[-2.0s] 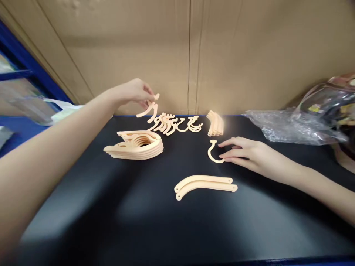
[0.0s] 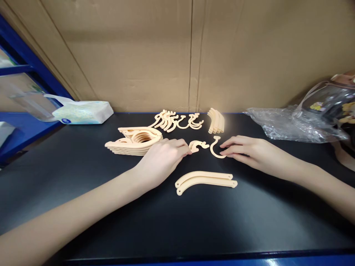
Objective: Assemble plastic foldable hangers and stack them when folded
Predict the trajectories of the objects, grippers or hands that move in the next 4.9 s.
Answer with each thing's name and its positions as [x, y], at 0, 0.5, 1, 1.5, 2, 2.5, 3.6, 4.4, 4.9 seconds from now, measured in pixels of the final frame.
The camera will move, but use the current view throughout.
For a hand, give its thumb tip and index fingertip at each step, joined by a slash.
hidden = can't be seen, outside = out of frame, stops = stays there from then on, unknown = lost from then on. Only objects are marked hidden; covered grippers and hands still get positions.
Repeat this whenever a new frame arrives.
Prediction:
peach plastic hanger hook: [213, 151] [213, 151] [214, 154] [214, 151] [219, 154] [214, 144] [218, 143] [219, 139] [222, 139]
long curved peach hanger arm: [205, 180] [205, 180] [205, 180] [205, 180] [205, 180] [208, 184] [186, 175] [183, 168] [191, 164]
left hand: [185, 154]/[190, 155] [182, 152]/[192, 151] [183, 153]/[194, 152] [183, 152]/[191, 150] [193, 174]/[185, 172] [193, 192]/[185, 187] [195, 152]/[203, 156] [199, 168]/[191, 175] [202, 169]/[207, 165]
right hand: [232, 155]/[221, 158] [230, 155]/[220, 158] [218, 165]/[206, 151] [225, 147]/[212, 140] [227, 145]/[222, 145] [221, 151]/[225, 155] [216, 155]/[220, 158] [217, 153]/[218, 152] [218, 148]/[217, 142]

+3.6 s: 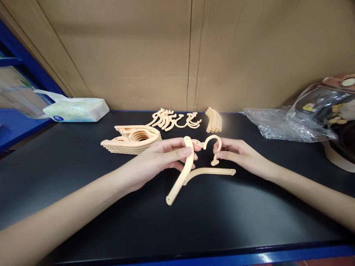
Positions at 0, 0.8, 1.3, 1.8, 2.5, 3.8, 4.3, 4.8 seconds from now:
long curved peach hanger arm: [184, 174] [181, 166] [189, 163] [190, 163] [189, 162] stops
left hand: [193, 150]/[201, 154] [197, 166]/[189, 174] [200, 167]/[205, 163] [204, 170]/[207, 163] [202, 167]/[207, 161] stops
right hand: [214, 153]/[218, 156] [215, 151]/[216, 151] [216, 147]/[215, 141] [216, 149]/[214, 143] [217, 146]/[214, 138] [215, 150]/[215, 144] stops

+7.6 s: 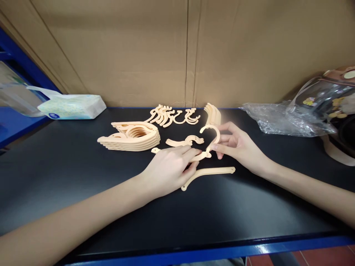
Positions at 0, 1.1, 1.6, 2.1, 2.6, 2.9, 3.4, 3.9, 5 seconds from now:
peach plastic hanger hook: [215, 132] [189, 127] [195, 131] [197, 136] [197, 136] [197, 136] [205, 137] [206, 139] [215, 152]
long curved peach hanger arm: [183, 158] [171, 170] [172, 173] [174, 175] [174, 178] [175, 177] [177, 174] [180, 175] [164, 169]
long curved peach hanger arm: [207, 171] [220, 158] [218, 160] [218, 160] [219, 167] [219, 168] [220, 171] [222, 171] [220, 165]
left hand: [194, 162]/[199, 157] [195, 148]/[198, 151] [197, 151]/[203, 154] [199, 155]/[202, 158] [202, 160]/[201, 164] [201, 162]/[200, 168] [197, 163]/[201, 170] [201, 163]/[203, 174] [203, 183]/[193, 183]
right hand: [209, 147]/[216, 133] [214, 162]/[216, 162] [212, 164]/[212, 162] [211, 163]/[214, 161] [209, 169]/[219, 167] [210, 171]/[218, 169] [208, 173]/[226, 174] [208, 173]/[228, 175] [209, 182]/[213, 150]

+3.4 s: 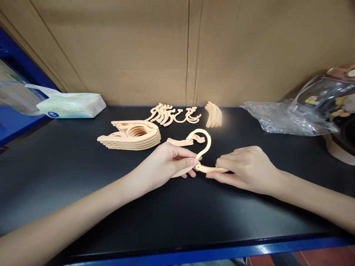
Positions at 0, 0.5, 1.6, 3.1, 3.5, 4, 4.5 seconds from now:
peach plastic hanger hook: [206, 136] [207, 137] [217, 151] [208, 148] [209, 152] [210, 155] [211, 154]
long curved peach hanger arm: [177, 174] [181, 174] [165, 168] [200, 180] [208, 176] [212, 173] [213, 171]
long curved peach hanger arm: [222, 170] [223, 170] [221, 164] [217, 148] [216, 148] [212, 150] [212, 148]
left hand: [198, 162]/[202, 169] [202, 162]/[205, 173] [205, 183]/[194, 182] [203, 185]/[207, 174] [200, 175]/[205, 168] [199, 172]/[204, 168] [197, 170]/[201, 167]
right hand: [209, 172]/[228, 174] [210, 173]/[230, 174] [210, 181]/[215, 149] [217, 154]/[216, 155] [219, 154]/[213, 157] stops

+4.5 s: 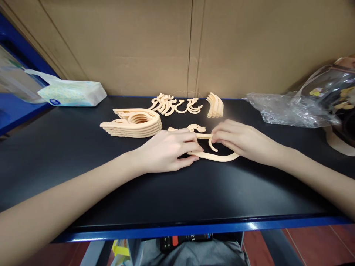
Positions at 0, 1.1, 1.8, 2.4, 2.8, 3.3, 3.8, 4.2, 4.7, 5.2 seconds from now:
peach plastic hanger hook: [211, 142] [213, 141] [219, 137] [220, 135] [224, 132] [226, 127] [225, 125] [224, 126] [223, 129] [225, 126]
long curved peach hanger arm: [212, 157] [217, 158] [225, 155] [224, 153] [224, 150] [226, 145] stops
long curved peach hanger arm: [212, 137] [214, 137] [221, 133] [225, 130] [233, 125] [236, 121] [235, 119] [234, 119] [232, 122] [234, 118]
short notched peach hanger end piece: [187, 130] [187, 130] [187, 130] [188, 131] [189, 132] [187, 132] [193, 137] [194, 141] [194, 144] [191, 142]
left hand: [196, 156]/[201, 154] [197, 157]/[201, 155] [194, 144]/[195, 142] [185, 134]/[186, 132] [184, 134]/[185, 132] [183, 133]/[186, 130] [181, 134]/[190, 136] [183, 140]/[194, 141] [182, 144]/[196, 144] [189, 147]/[188, 145]
right hand: [220, 140]/[214, 145] [222, 139]/[218, 144] [228, 133]/[223, 139] [216, 154]/[220, 159] [215, 154]/[215, 151] [219, 146]/[216, 145] [218, 148]/[211, 146] [217, 149]/[208, 144] [216, 150]/[207, 144] [219, 149]/[204, 141]

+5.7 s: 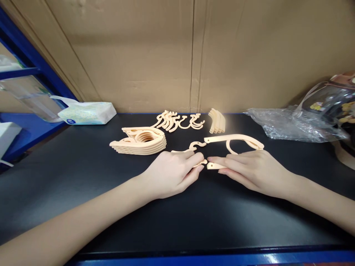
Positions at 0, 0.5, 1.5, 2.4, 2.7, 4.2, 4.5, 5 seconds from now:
peach plastic hanger hook: [228, 145] [225, 146] [223, 148] [220, 149] [221, 149] [222, 150] [220, 152] [218, 154]
long curved peach hanger arm: [230, 167] [228, 171] [226, 172] [225, 172] [226, 171] [225, 174] stops
long curved peach hanger arm: [236, 137] [232, 138] [231, 140] [228, 142] [229, 141] [230, 141] [228, 144] [225, 147]
short notched peach hanger end piece: [196, 165] [196, 169] [198, 173] [200, 174] [199, 173] [200, 175] stops
left hand: [200, 165]/[195, 169] [208, 175]/[194, 174] [204, 177]/[194, 177] [205, 175]/[193, 176] [205, 175]/[194, 175] [205, 179]/[194, 176] [205, 179]/[192, 175] [202, 180]/[192, 178]
right hand: [222, 171]/[211, 161] [222, 174]/[215, 171] [219, 177]/[214, 172] [218, 176]/[216, 172] [219, 175]/[215, 171] [218, 178]/[210, 170] [218, 180]/[209, 172] [217, 181]/[211, 179]

